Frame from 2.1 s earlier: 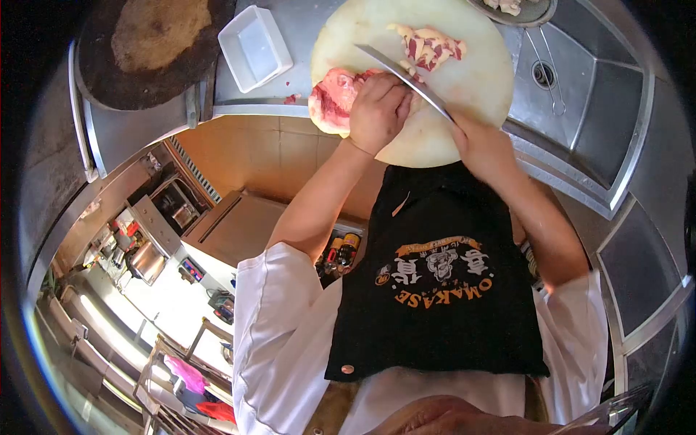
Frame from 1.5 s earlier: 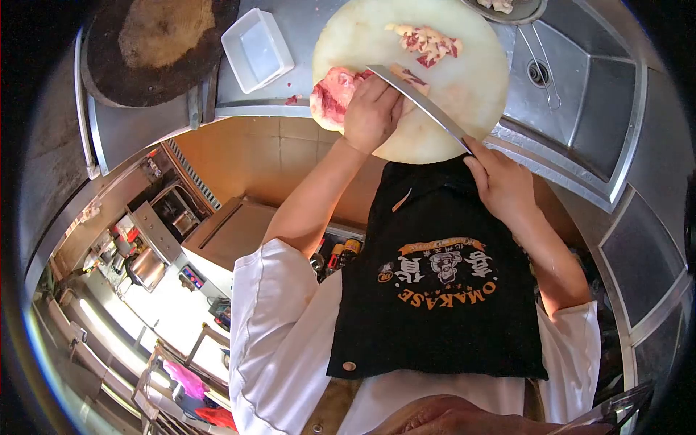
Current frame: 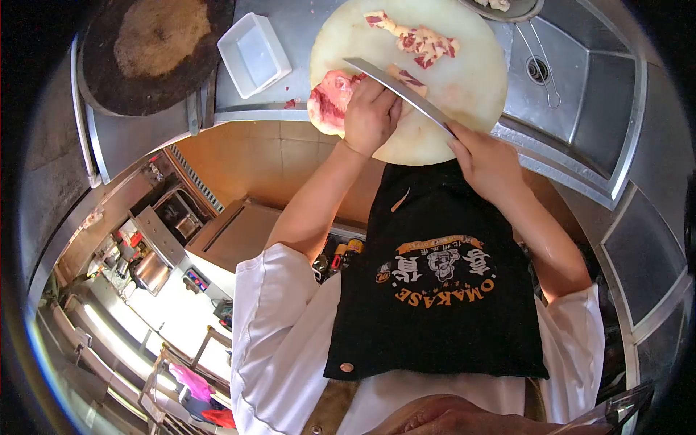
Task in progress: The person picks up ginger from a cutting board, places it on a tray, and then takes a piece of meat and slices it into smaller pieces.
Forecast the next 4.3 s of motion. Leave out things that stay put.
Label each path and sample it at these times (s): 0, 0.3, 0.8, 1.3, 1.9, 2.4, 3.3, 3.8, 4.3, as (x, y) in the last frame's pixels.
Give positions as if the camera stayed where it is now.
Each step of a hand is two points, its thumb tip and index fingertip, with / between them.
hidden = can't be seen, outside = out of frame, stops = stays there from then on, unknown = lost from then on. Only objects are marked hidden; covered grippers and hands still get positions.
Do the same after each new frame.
steel cleaver: (402, 90) (409, 93) (405, 84) (419, 104) (392, 79) (367, 57) (408, 94) (376, 67) (416, 110)
right hand: (451, 143)/(447, 120) (452, 144)/(451, 124) (452, 133)/(449, 117) (469, 160)/(466, 140) (439, 125)/(437, 109) (411, 86)/(411, 76) (455, 144)/(453, 130) (421, 104)/(419, 90) (465, 165)/(463, 143)

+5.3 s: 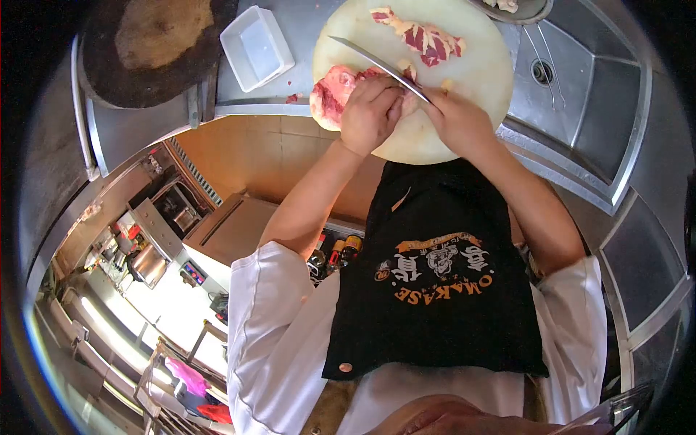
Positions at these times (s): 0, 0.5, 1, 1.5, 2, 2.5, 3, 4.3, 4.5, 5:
steel cleaver: (383, 65) (422, 72) (416, 106) (400, 89) (375, 58) (414, 105) (384, 78) (501, 98) (472, 96) (309, 34)
large slab of raw meat: (340, 95) (345, 96) (341, 96) (340, 96) (342, 94) (341, 96) (341, 94) (359, 98) stops
pile of meat slices: (430, 41) (430, 41) (430, 41) (430, 41) (430, 41) (430, 41) (430, 41) (440, 51) (452, 56) outside
left hand: (400, 101)/(401, 92) (399, 101)/(400, 91) (398, 102)/(399, 91) (400, 100)/(401, 91) (400, 102)/(401, 94) (399, 102)/(398, 92) (399, 100)/(400, 92) (434, 45)/(418, 25) (459, 75)/(433, 37) (272, 13)/(231, 3)
right hand: (426, 106)/(423, 90) (467, 116)/(463, 99) (464, 166)/(462, 145) (445, 142)/(445, 123) (417, 95)/(416, 83) (463, 165)/(461, 143) (433, 128)/(430, 108) (526, 144)/(512, 154) (498, 135)/(487, 147) (368, 69)/(367, 67)

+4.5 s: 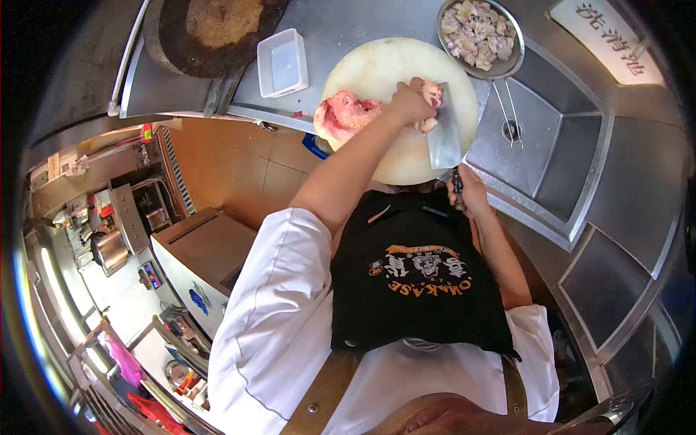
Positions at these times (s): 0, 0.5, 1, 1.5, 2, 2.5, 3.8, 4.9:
steel cleaver: (443, 133) (339, 54) (330, 43) (421, 103) (421, 105) (416, 95) (443, 116) (417, 99)
large slab of raw meat: (348, 117) (348, 117) (348, 117) (354, 120) (357, 110) (351, 98) (387, 127) (367, 110)
pile of meat slices: (432, 101) (307, 18) (276, 62) stops
left hand: (434, 114)/(420, 85) (318, 34)/(292, 17) (298, 79)/(293, 68) (335, 112)/(328, 106) (339, 124)/(323, 109) (346, 123)/(324, 102) (375, 143)/(351, 132) (373, 111)/(356, 103)
right hand: (460, 165)/(450, 175) (371, 84)/(369, 86) (366, 76)/(365, 72) (435, 151)/(437, 140) (439, 148)/(439, 138) (440, 143)/(435, 135) (462, 162)/(462, 152) (446, 157)/(443, 141)

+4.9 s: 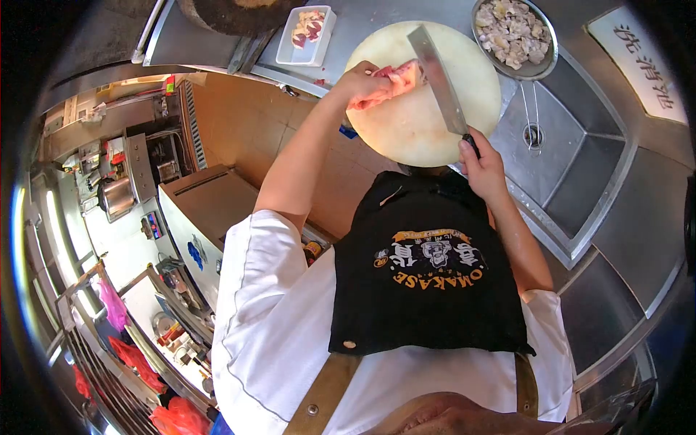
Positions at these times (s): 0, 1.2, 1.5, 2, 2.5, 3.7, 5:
steel cleaver: (438, 82) (382, 60) (375, 53) (376, 54) (452, 143) (474, 105) (449, 116)
large slab of raw meat: (388, 85) (377, 74) (378, 75) (380, 75) (358, 68) (434, 47) (434, 47)
fatty chunk of raw meat: hidden (392, 56) (392, 56) (392, 56) (392, 56) (377, 74) (377, 81)
left hand: (393, 86)/(378, 78) (380, 74)/(373, 69) (380, 74)/(373, 68) (382, 73)/(373, 67) (345, 47)/(354, 50) (375, 61)/(384, 64) (367, 64)/(382, 65)
right hand: (459, 143)/(459, 127) (403, 94)/(414, 95) (397, 88)/(407, 83) (397, 91)/(406, 89) (479, 191)/(479, 189) (498, 153)/(503, 146) (466, 160)/(467, 157)

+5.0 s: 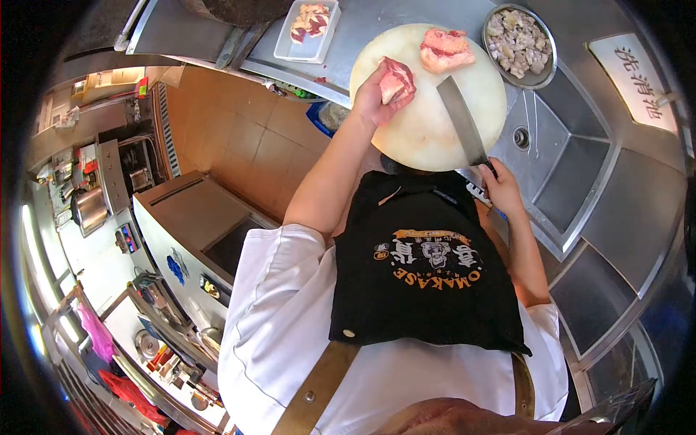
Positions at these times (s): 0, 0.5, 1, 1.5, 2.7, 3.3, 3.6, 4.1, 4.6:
steel cleaver: (462, 122) (459, 123) (454, 119) (413, 95) (405, 78) (416, 96) (405, 80) stops
fatty chunk of raw meat: (396, 83) (399, 84) (400, 82) (396, 95) (406, 84) stops
left hand: (387, 64)/(399, 66) (404, 104)/(387, 82) (419, 93)/(391, 72) (388, 94)/(384, 83) (403, 89)/(402, 83) (398, 96)/(398, 91) stops
right hand: (480, 166)/(478, 162) (477, 170)/(475, 166) (468, 166)/(470, 158) (440, 149)/(444, 135) (430, 125)/(437, 120) (442, 145)/(449, 142) (430, 126)/(437, 124) (428, 126)/(436, 124) (425, 123)/(432, 120)

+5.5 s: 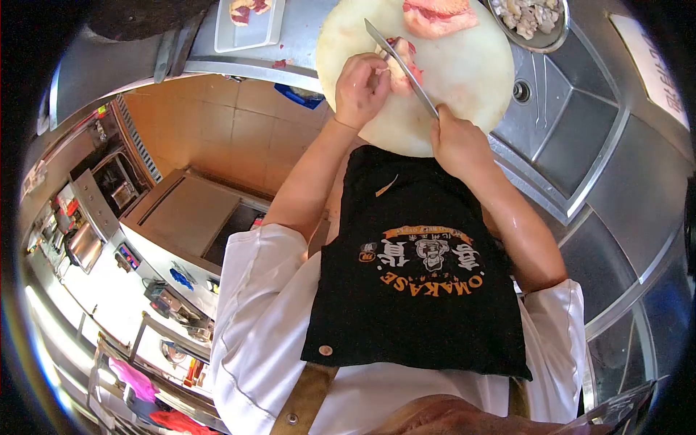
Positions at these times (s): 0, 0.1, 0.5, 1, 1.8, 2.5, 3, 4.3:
steel cleaver: (402, 67) (396, 59) (381, 43) (385, 41) (379, 34) (482, 99) (475, 107) (516, 121)
fatty chunk of raw meat: (402, 63) (400, 62) (399, 61) (402, 57) (404, 52) (412, 44) (412, 44) (471, 62)
small strip of fatty meat: hidden hidden hidden hidden hidden (396, 79) (371, 87) (363, 74)
left hand: (387, 73)/(383, 66) (386, 72)/(382, 64) (387, 75)/(384, 67) (403, 74)/(386, 56) (405, 77)/(391, 59) (388, 84)/(394, 61) (351, 76)/(365, 72) (454, 69)/(447, 47)
right hand: (433, 123)/(440, 115) (428, 114)/(436, 107) (416, 92)/(421, 84) (419, 93)/(426, 84) (416, 86)/(421, 77) (500, 153)/(501, 150) (491, 162)/(494, 156) (516, 178)/(518, 160)

